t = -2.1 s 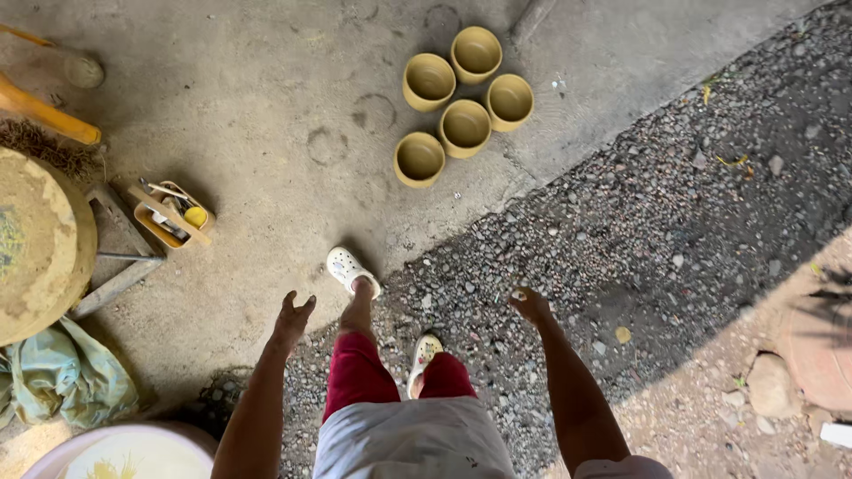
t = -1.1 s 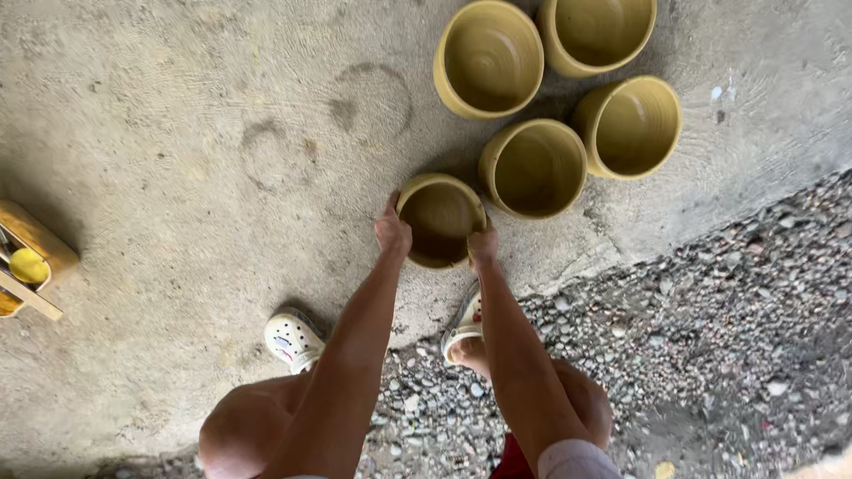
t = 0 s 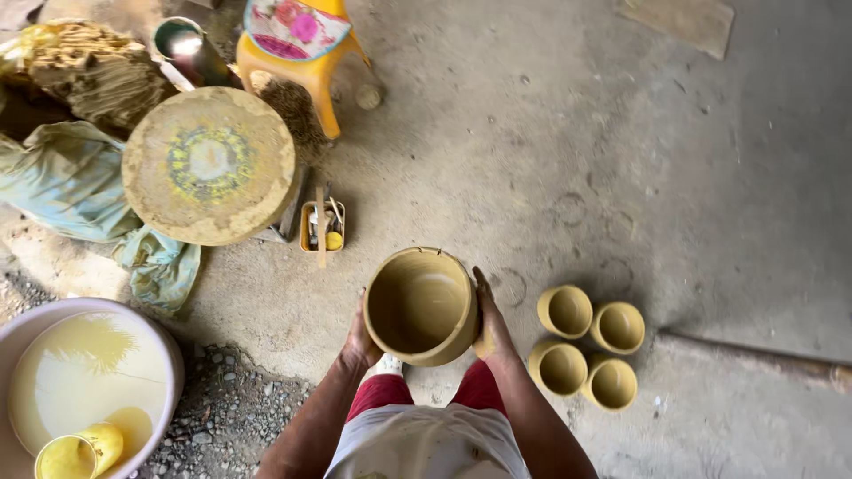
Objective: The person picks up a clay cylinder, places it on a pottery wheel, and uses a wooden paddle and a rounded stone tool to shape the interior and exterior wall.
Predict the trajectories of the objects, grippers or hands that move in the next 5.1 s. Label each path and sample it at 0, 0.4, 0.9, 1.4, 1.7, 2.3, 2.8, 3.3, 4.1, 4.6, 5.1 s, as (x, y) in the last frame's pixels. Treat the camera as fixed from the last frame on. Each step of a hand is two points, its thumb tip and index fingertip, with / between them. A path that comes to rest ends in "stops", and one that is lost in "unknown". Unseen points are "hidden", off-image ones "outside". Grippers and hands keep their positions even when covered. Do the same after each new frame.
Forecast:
hollow clay cylinder: (421, 306) (384, 168) (349, 69) (314, 56) (281, 68) (279, 108) (259, 161) (247, 178) (252, 150) stops
small yellow plastic chair: (298, 43) (298, 43) (298, 43) (298, 43) (298, 43) (298, 43) (298, 43) (298, 43) (339, 108) (341, 118) (339, 88)
left hand: (362, 293)/(395, 288) (339, 201)/(347, 193) (334, 117)/(316, 130) (316, 115)/(309, 137) (297, 115)/(290, 150) (324, 151)/(319, 163) (303, 196)/(298, 210) (283, 190)/(270, 209) (319, 120)/(338, 132) (322, 129)/(340, 135) (302, 115)/(300, 131)
right hand: (486, 286)/(465, 276) (443, 149)/(416, 165) (393, 52)/(377, 78) (317, 42)/(314, 76) (264, 62)/(271, 96) (242, 99)/(258, 123) (218, 153)/(235, 173) (215, 172)/(221, 193) (200, 92)/(197, 109) (191, 131)/(192, 143) (201, 99)/(199, 124)

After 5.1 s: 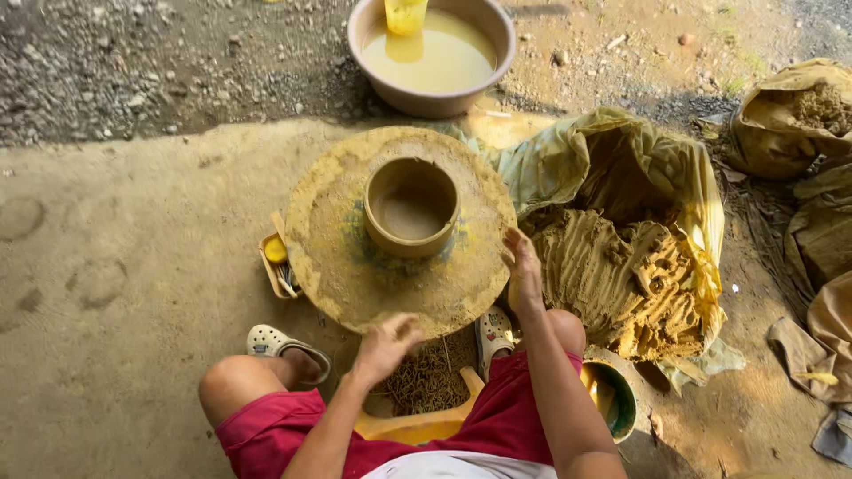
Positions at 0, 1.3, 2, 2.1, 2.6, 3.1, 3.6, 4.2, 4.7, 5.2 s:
left hand: (416, 325)/(411, 311) (306, 274)/(282, 286) (300, 300)/(281, 310) (302, 297)/(281, 300) (341, 240)/(320, 223) (361, 207)/(352, 185) (357, 214)/(338, 196) (351, 234)/(343, 218) (368, 241)/(363, 221) (398, 287)/(404, 268)
right hand: (523, 238)/(511, 227) (494, 237)/(489, 232) (497, 244)/(487, 239) (495, 243)/(485, 239) (450, 212)/(464, 196) (439, 214)/(461, 195) (431, 208)/(442, 187) (567, 241)/(597, 215) (565, 261)/(575, 262) (555, 277)/(556, 289)

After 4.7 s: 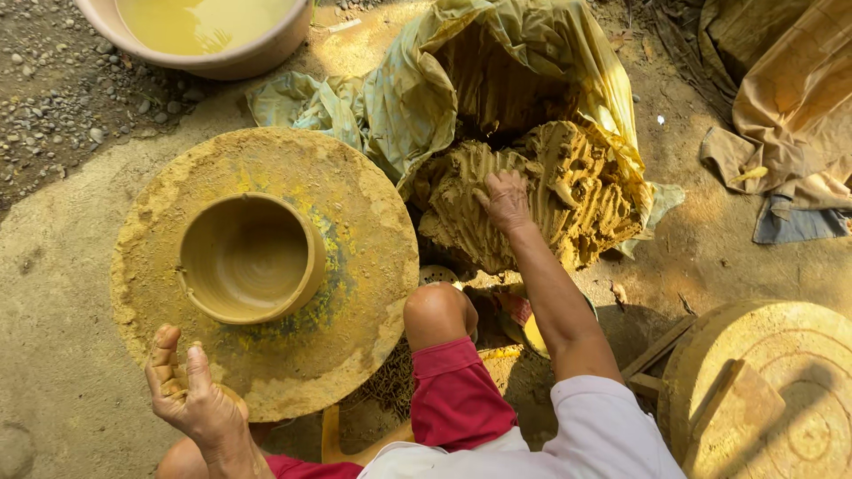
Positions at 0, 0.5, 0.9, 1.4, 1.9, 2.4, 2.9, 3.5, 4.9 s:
lump of wet clay: hidden (477, 251) (194, 436) (108, 458) (111, 449) (109, 454) (105, 452) (113, 451) (271, 404)
left hand: (196, 351)/(173, 334) (248, 418)/(251, 376) (145, 432)/(182, 404) (54, 475)/(84, 443) (57, 466)/(89, 432) (54, 471)/(87, 436) (52, 472)/(86, 435) (61, 466)/(92, 431) (228, 385)/(267, 358)
right hand: (475, 195)/(487, 191) (457, 254)/(466, 260) (473, 233)/(466, 230) (498, 225)/(496, 204) (506, 239)/(491, 207) (497, 227)/(492, 205) (489, 209)/(497, 209) (487, 206)/(494, 213) (506, 33)/(513, 18)

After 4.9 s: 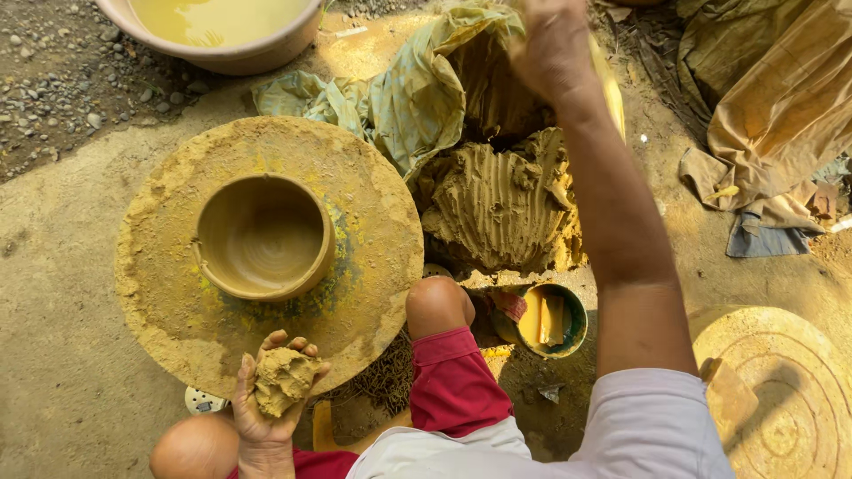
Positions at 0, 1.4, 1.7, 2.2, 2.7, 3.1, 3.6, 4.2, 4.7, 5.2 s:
lump of wet clay: (284, 379) (297, 397) (311, 351) (300, 385) (314, 381) (313, 381) (320, 381) (319, 385) (295, 391) (325, 383)
left hand: (243, 359)/(281, 335) (258, 383)/(290, 365) (254, 350)/(301, 317) (249, 373)/(295, 335) (275, 368)/(311, 333) (267, 366)/(308, 331) (280, 373)/(311, 337) (276, 374)/(310, 337) (237, 379)/(292, 345) (275, 361)/(326, 338)
right hand: (517, 36)/(523, 23) (479, 254)/(493, 233) (410, 314)/(423, 274) (314, 417)/(302, 368) (332, 374)/(323, 362) (346, 372)/(335, 362) (341, 372)/(334, 359) (357, 373)/(342, 357) (514, 294)/(513, 293) unknown

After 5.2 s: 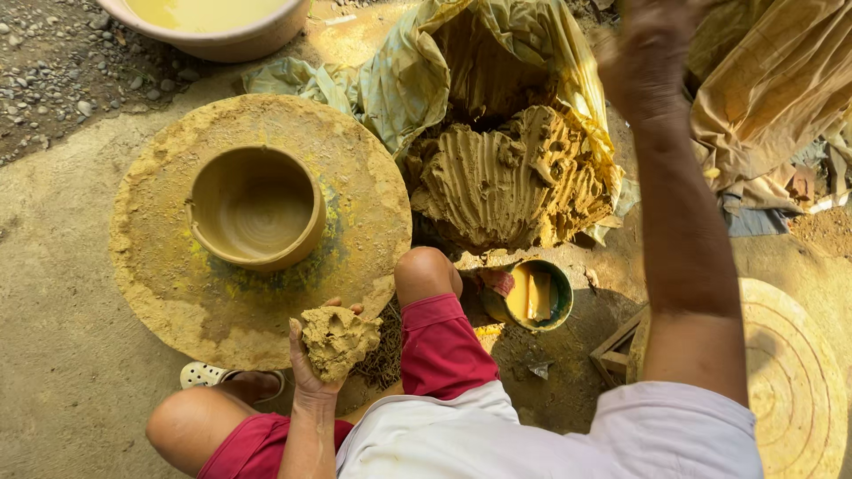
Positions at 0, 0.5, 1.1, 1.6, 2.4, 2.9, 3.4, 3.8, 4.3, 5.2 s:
lump of wet clay: (338, 341) (338, 338) (342, 351) (333, 336) (295, 350) (283, 356) (284, 355) (282, 368) (304, 357) (313, 354)
left hand: (290, 320)/(337, 300) (291, 316)/(338, 299) (294, 329)/(343, 311) (282, 330)/(320, 302) (243, 343)/(283, 309) (231, 347)/(271, 313) (233, 351)/(271, 316) (230, 366)/(262, 331) (252, 347)/(296, 317) (257, 344)/(303, 314)

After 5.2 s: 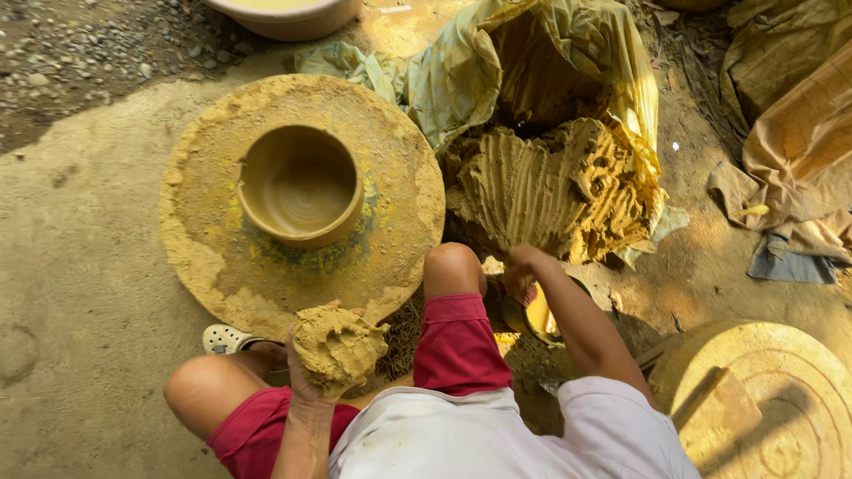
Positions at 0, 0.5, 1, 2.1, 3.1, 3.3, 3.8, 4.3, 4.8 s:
lump of wet clay: (338, 347) (346, 322) (377, 323) (378, 335) (347, 329) (363, 318) (348, 328) (348, 294) (349, 271)
left hand: (288, 329)/(334, 307) (296, 311)/(339, 285) (320, 354)/(298, 269) (357, 350)/(346, 286) (350, 318)/(340, 293) (378, 331)/(359, 294) (375, 334)/(362, 306) (387, 327)/(356, 289) (405, 342)/(354, 284)
right hand: (510, 271)/(509, 265) (479, 273)/(504, 243) (385, 382)/(389, 271) (413, 387)/(394, 281) (401, 402)/(398, 275) (383, 388)/(383, 285) (402, 404)/(388, 275) (372, 378)/(378, 295) (365, 346)/(385, 275)

